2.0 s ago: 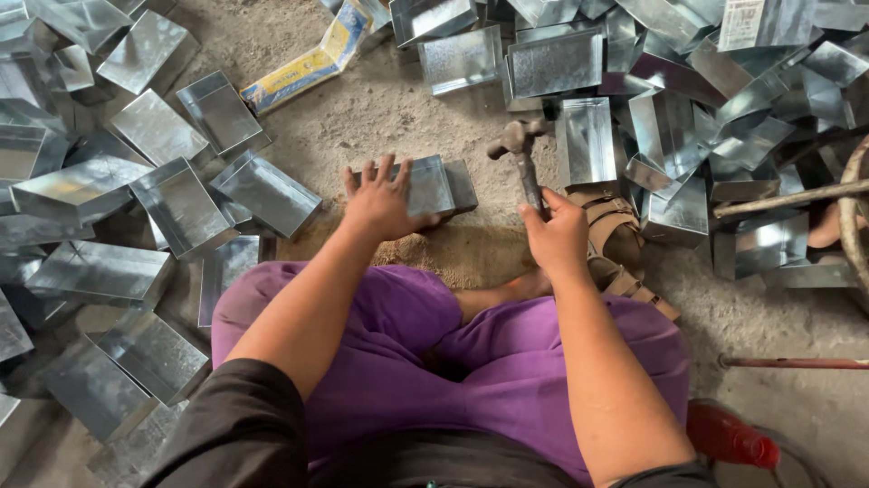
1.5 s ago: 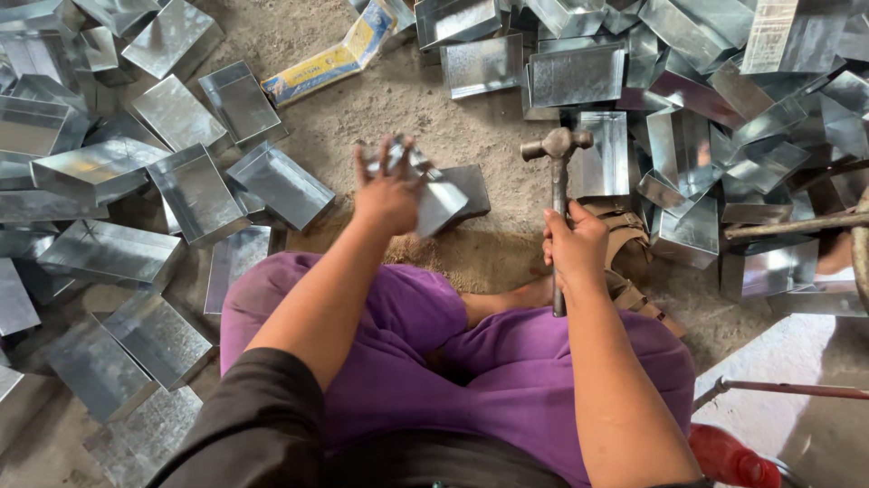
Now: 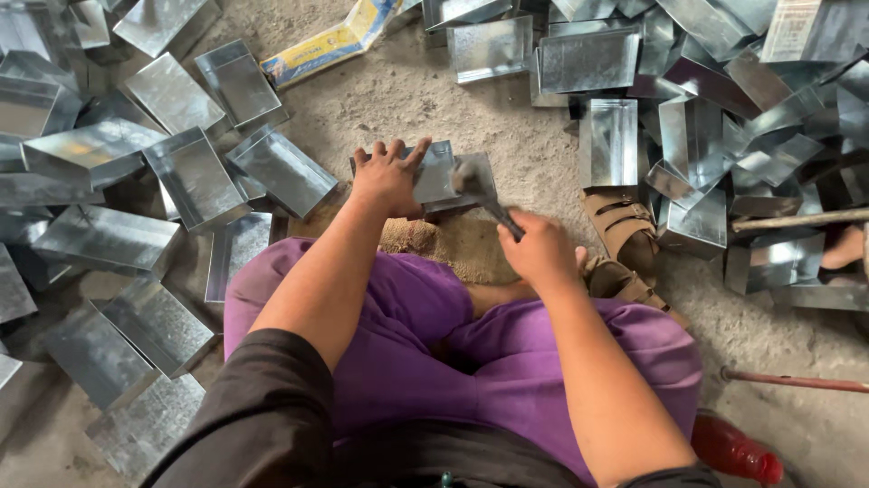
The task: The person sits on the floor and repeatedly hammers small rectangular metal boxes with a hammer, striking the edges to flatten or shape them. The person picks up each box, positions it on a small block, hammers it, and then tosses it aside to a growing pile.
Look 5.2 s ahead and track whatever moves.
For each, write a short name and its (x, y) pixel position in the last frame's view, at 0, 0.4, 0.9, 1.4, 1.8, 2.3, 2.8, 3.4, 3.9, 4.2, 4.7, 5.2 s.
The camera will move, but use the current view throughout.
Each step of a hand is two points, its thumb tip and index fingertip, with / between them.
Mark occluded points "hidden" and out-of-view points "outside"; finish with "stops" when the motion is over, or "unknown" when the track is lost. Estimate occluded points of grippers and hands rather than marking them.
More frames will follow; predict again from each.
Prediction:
ball-peen hammer: (489, 201) (603, 169) (518, 187) (565, 169) (729, 116) (484, 112) (449, 135) (558, 183) (553, 183) (541, 185) (557, 188) (543, 182)
rectangular sheet-metal box: (418, 174) (421, 192) (411, 191) (430, 188) (467, 179) (467, 174) (468, 178) (466, 186) (434, 192) (423, 187) (437, 183) (434, 190)
left hand: (419, 219)/(428, 135) (433, 194)/(411, 143) (430, 179)/(402, 148) (413, 165)/(408, 164) (437, 175)/(436, 155) (436, 174)/(432, 151) (436, 174)/(433, 150) (438, 179)/(429, 147) (432, 165)/(430, 169) (454, 174)/(427, 138) (450, 220)/(420, 149) (414, 232)/(437, 154)
right hand: (501, 226)/(505, 216) (597, 216)/(596, 209) (522, 221)/(531, 199) (558, 212)/(566, 196) (662, 197)/(690, 161) (500, 172)/(514, 137) (464, 179)/(469, 142) (549, 221)/(554, 212) (550, 220)/(551, 209) (540, 220)/(546, 205) (549, 223)/(552, 210) (538, 219)/(545, 204)

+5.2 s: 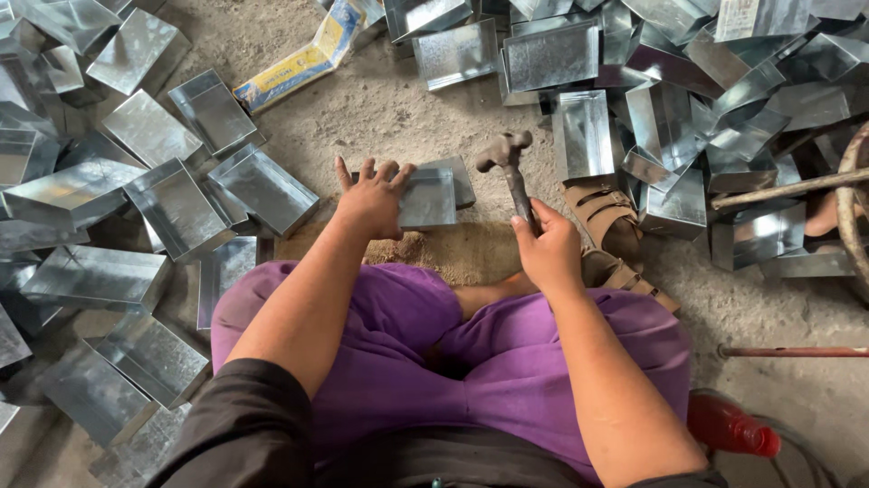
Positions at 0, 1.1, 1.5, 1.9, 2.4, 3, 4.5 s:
ball-peen hammer: (515, 180) (462, 208) (454, 213) (457, 220) (483, 207) (485, 204) (484, 186)
rectangular sheet-metal box: (411, 198) (384, 206) (648, 152) hidden hidden hidden hidden
rectangular sheet-metal box: (227, 277) (227, 277) (227, 277) (227, 277) (227, 277) (208, 271) (412, 160)
left hand: (396, 241)/(412, 163) (368, 256)/(371, 163) (588, 168)/(681, 76) (495, 213)/(513, 143) (246, 311)/(213, 281) (249, 280)/(215, 269) (411, 207)/(401, 133)
right hand: (513, 217)/(519, 202) (475, 239)/(482, 228) (460, 250)/(467, 233) (454, 253)/(467, 240) (492, 242)/(499, 216) (489, 234)/(495, 215) (510, 213)/(509, 196)

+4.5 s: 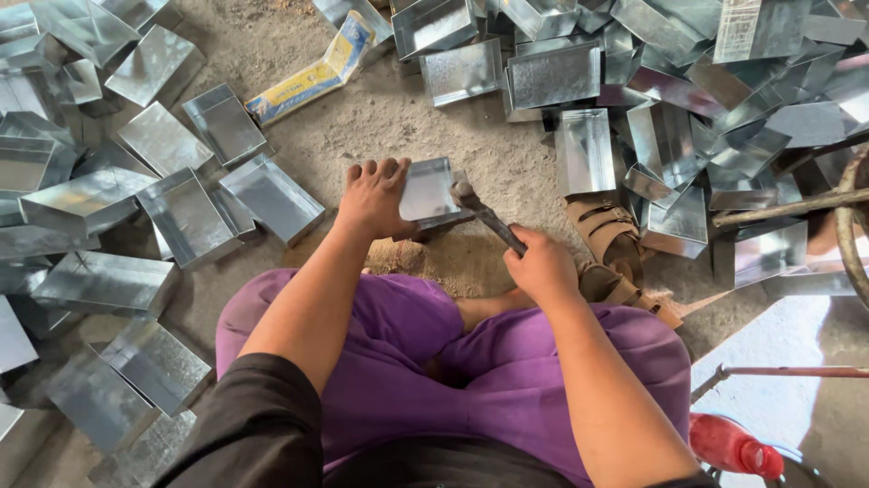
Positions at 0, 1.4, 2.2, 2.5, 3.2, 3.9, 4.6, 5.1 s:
ball-peen hammer: (486, 214) (497, 204) (525, 188) (732, 196) (541, 97) (476, 138) (541, 189) (519, 188)
rectangular sheet-metal box: (414, 191) (390, 209) (409, 201) (414, 208) (417, 211) (420, 212) (406, 237) (403, 199)
left hand: (412, 232)/(403, 158) (411, 217)/(372, 167) (405, 202)/(396, 169) (409, 204)/(406, 176) (413, 205)/(409, 176) (415, 208)/(410, 182) (401, 209)/(407, 199) (408, 194)/(388, 165)
right hand: (513, 243)/(511, 225) (503, 247)/(509, 241) (522, 239)/(530, 219) (615, 231)/(616, 227) (500, 191)/(506, 168) (476, 196)/(484, 185) (536, 238)/(535, 235) (524, 238)/(534, 220)

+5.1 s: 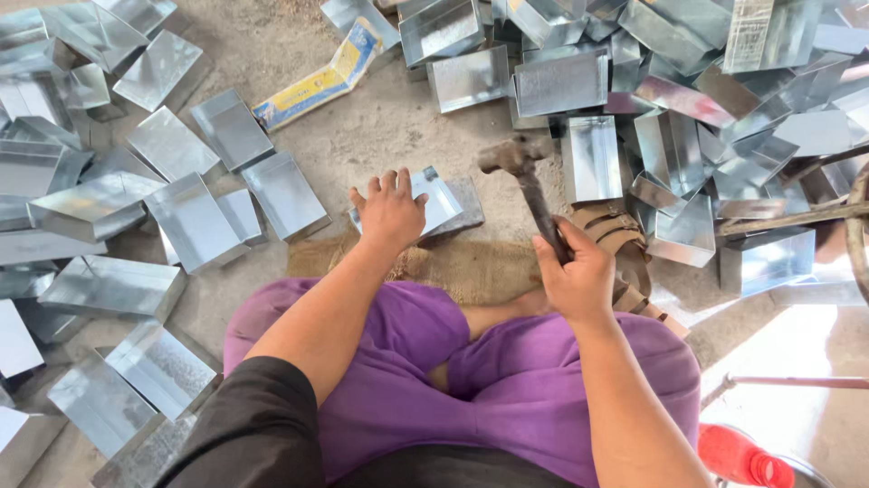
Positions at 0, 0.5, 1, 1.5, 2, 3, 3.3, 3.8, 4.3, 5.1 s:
ball-peen hammer: (532, 192) (510, 199) (540, 192) (540, 191) (542, 196) (481, 210) (513, 203) (737, 206) (535, 162) (529, 195)
rectangular sheet-metal box: (418, 203) (419, 203) (391, 220) (404, 203) (430, 191) (395, 226) (413, 210) (454, 203) (439, 210) (404, 205)
left hand: (421, 199)/(400, 171) (435, 198)/(402, 169) (376, 203)/(364, 165) (415, 197)/(425, 189) (399, 182)/(406, 153) (397, 222)/(370, 211) (405, 185)/(396, 181) (421, 202)/(420, 181) (417, 193)/(421, 177) (412, 195)/(424, 194)
right hand: (538, 241)/(547, 224) (521, 242)/(533, 224) (537, 241)/(545, 229) (537, 237)/(542, 226) (542, 243)/(547, 230) (493, 238)/(500, 227) (518, 238)/(527, 228) (603, 220)/(598, 217) (539, 219)/(559, 182) (525, 244)/(531, 229)

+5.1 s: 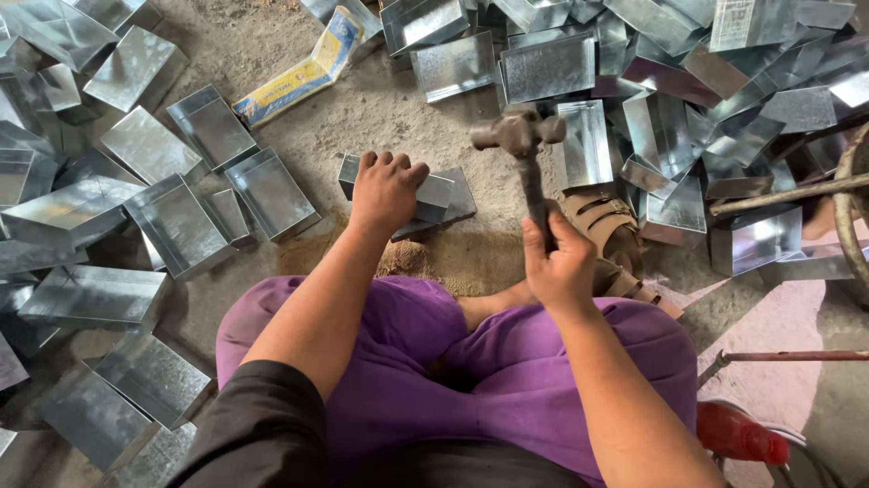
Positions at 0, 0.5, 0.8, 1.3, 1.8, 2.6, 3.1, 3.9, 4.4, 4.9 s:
ball-peen hammer: (528, 169) (508, 187) (531, 180) (523, 177) (523, 186) (515, 182) (513, 186) (506, 193) (527, 189) (470, 222)
rectangular sheet-metal box: (401, 190) (417, 195) (421, 187) (419, 186) (399, 206) (399, 189) (398, 192) (419, 178) (402, 197) (375, 177)
left hand: (408, 179)/(420, 177) (417, 179)/(414, 154) (434, 211)/(406, 146) (416, 227)/(402, 148) (400, 197)/(384, 183) (426, 197)/(387, 152) (404, 205)/(376, 152) (443, 222)/(388, 153) (411, 242)/(395, 158) (396, 224)/(357, 145)
right hand: (527, 220)/(532, 205) (521, 226)/(526, 221) (537, 224)/(543, 212) (532, 217)/(539, 213) (525, 225)/(527, 216) (516, 225)/(517, 227) (514, 231)/(513, 222) (510, 231)/(512, 215) (519, 224)/(518, 223) (469, 247)/(477, 246)

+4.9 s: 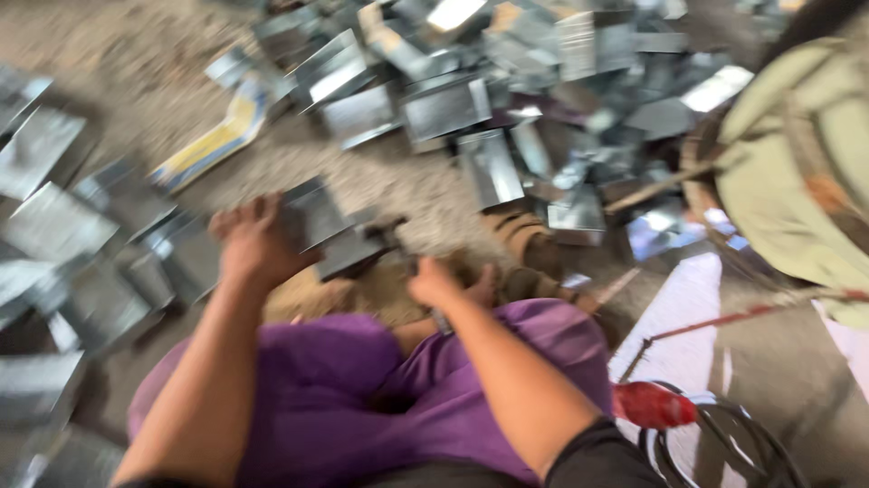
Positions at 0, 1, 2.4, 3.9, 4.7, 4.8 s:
ball-peen hammer: (402, 251) (396, 257) (420, 233) (387, 227) (411, 207) (417, 204)
rectangular sheet-metal box: (186, 253) (186, 253) (302, 200) (318, 218) (327, 237) (332, 227)
left hand: (324, 260)/(278, 192) (266, 282)/(230, 251) (308, 237)/(306, 217) (334, 258)/(306, 192) (338, 232)/(305, 200) (346, 244)/(308, 195)
right hand: (404, 274)/(413, 272) (392, 274)/(401, 277) (415, 248)/(419, 253) (400, 242)/(399, 220) (420, 236)/(425, 212) (427, 231)/(434, 208)

